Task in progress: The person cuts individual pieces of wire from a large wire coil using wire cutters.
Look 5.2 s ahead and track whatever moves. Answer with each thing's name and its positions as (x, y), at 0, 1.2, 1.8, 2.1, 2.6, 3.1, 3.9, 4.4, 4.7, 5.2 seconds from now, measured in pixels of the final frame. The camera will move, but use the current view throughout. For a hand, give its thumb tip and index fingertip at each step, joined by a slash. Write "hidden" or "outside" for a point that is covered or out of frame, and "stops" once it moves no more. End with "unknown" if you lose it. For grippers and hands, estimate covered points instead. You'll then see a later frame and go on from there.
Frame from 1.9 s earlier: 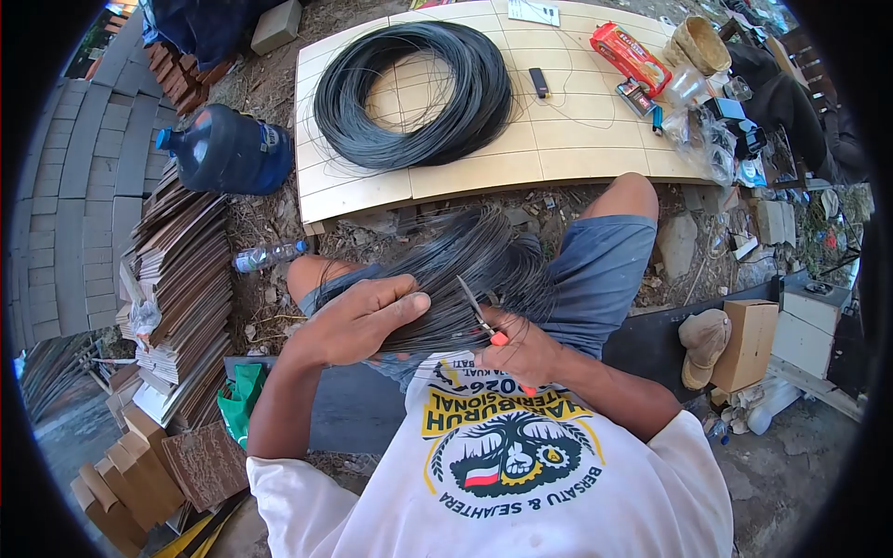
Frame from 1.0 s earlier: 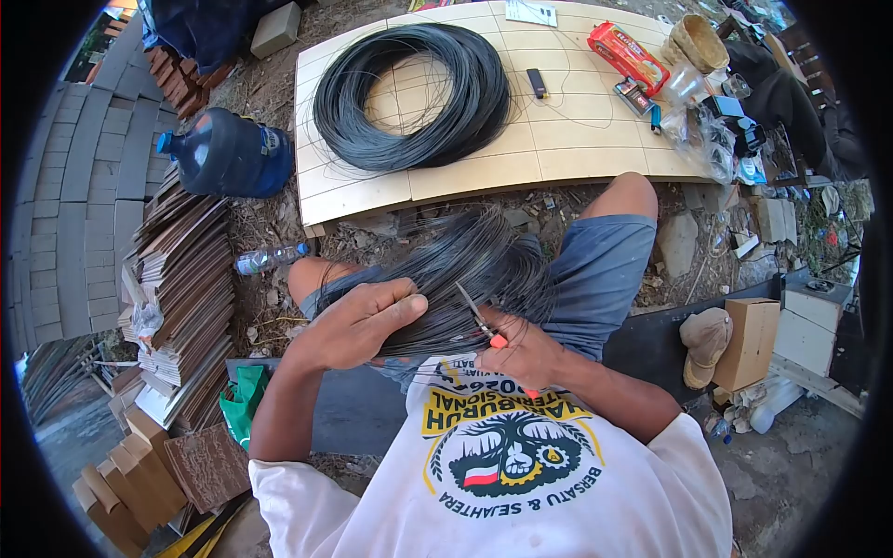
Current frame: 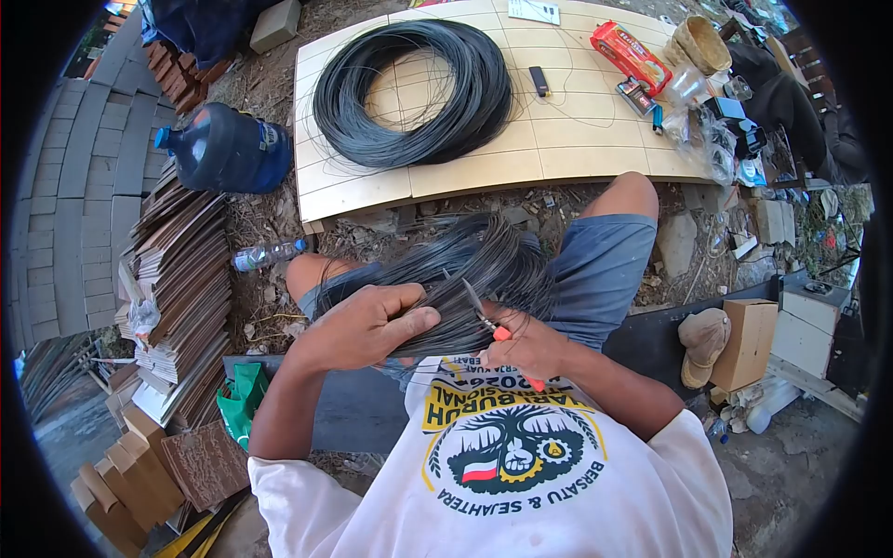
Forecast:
orange-handled wire cutters: (500, 333) (505, 340) (506, 340) (507, 346) (529, 372) (567, 358) (573, 373) (567, 366) (574, 364) (575, 352)
loose dark wire coil: (437, 286) (439, 293) (442, 296) (442, 296) (479, 323) (522, 312) (540, 306) stops
left hand: (438, 315)/(408, 334) (449, 328)/(430, 336) (449, 341)/(427, 344) (448, 340)/(422, 345) (452, 364)/(426, 376) (512, 349)/(478, 358) (532, 350)/(495, 340) (532, 356)/(489, 345) (531, 331)/(492, 331) (528, 346)/(491, 344)
right hand: (481, 361)/(460, 326) (484, 370)/(460, 331) (483, 368)/(467, 331) (482, 376)/(461, 347) (504, 411)/(482, 378) (539, 393)/(521, 369) (549, 398)/(532, 361) (539, 390)/(526, 360) (544, 390)/(534, 369) (551, 379)/(532, 339)

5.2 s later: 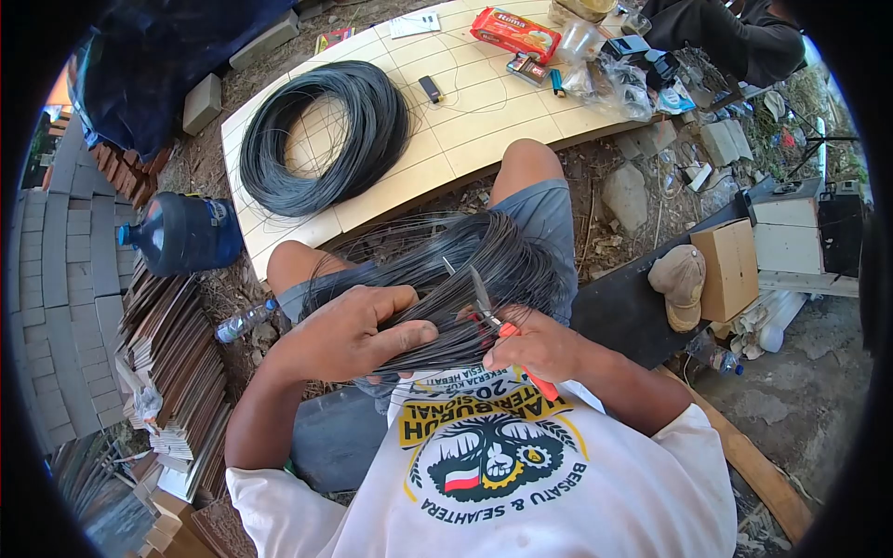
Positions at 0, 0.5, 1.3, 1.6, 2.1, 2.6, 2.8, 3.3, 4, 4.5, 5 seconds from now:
orange-handled wire cutters: (505, 329) (503, 334) (509, 333) (512, 340) (511, 334) (514, 349) (512, 338) (513, 339) (511, 333) (517, 343) (512, 335)
left hand: (434, 333)/(406, 341) (430, 334)/(412, 342) (434, 329)/(403, 333) (434, 320)/(407, 328) (436, 332)/(409, 330) stops
right hand: (483, 361)/(462, 329) (480, 366)/(461, 342) (490, 363)/(484, 358) (492, 372)/(478, 356) (492, 364)/(480, 356) (492, 376)/(476, 357) (490, 367)/(473, 346) (487, 370)/(473, 348) (488, 361)/(476, 350) (493, 371)/(479, 356) (491, 363)/(474, 344)

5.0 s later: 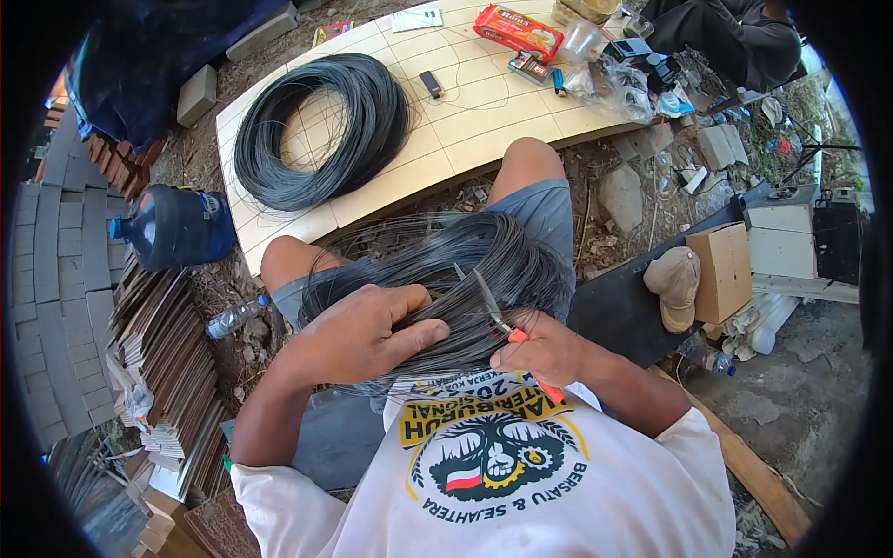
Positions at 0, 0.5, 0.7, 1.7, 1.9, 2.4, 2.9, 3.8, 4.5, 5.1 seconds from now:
right hand: (492, 363)/(474, 344) (493, 367)/(481, 355) (490, 359)/(481, 350) (491, 362)/(479, 349) (490, 361)/(480, 348) (494, 363)/(480, 349) (488, 356)/(476, 343) (491, 366)/(477, 352) (492, 367)/(479, 353) (495, 362)/(491, 353)

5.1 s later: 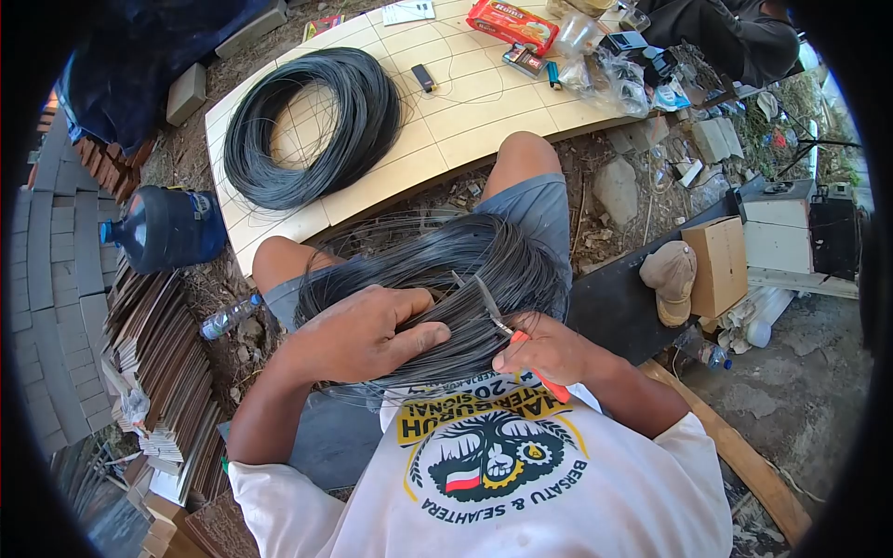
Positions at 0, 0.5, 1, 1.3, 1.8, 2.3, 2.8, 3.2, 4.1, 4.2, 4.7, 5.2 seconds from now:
right hand: (493, 362)/(488, 353) (491, 369)/(477, 359) (488, 357)/(478, 347) (490, 359)/(479, 352) (493, 364)/(478, 355) (491, 361)/(472, 347) (497, 371)/(481, 363) (493, 366)/(474, 355) (500, 368)/(469, 340) (498, 366)/(466, 340) (497, 368)/(475, 348) (493, 368)/(464, 337)

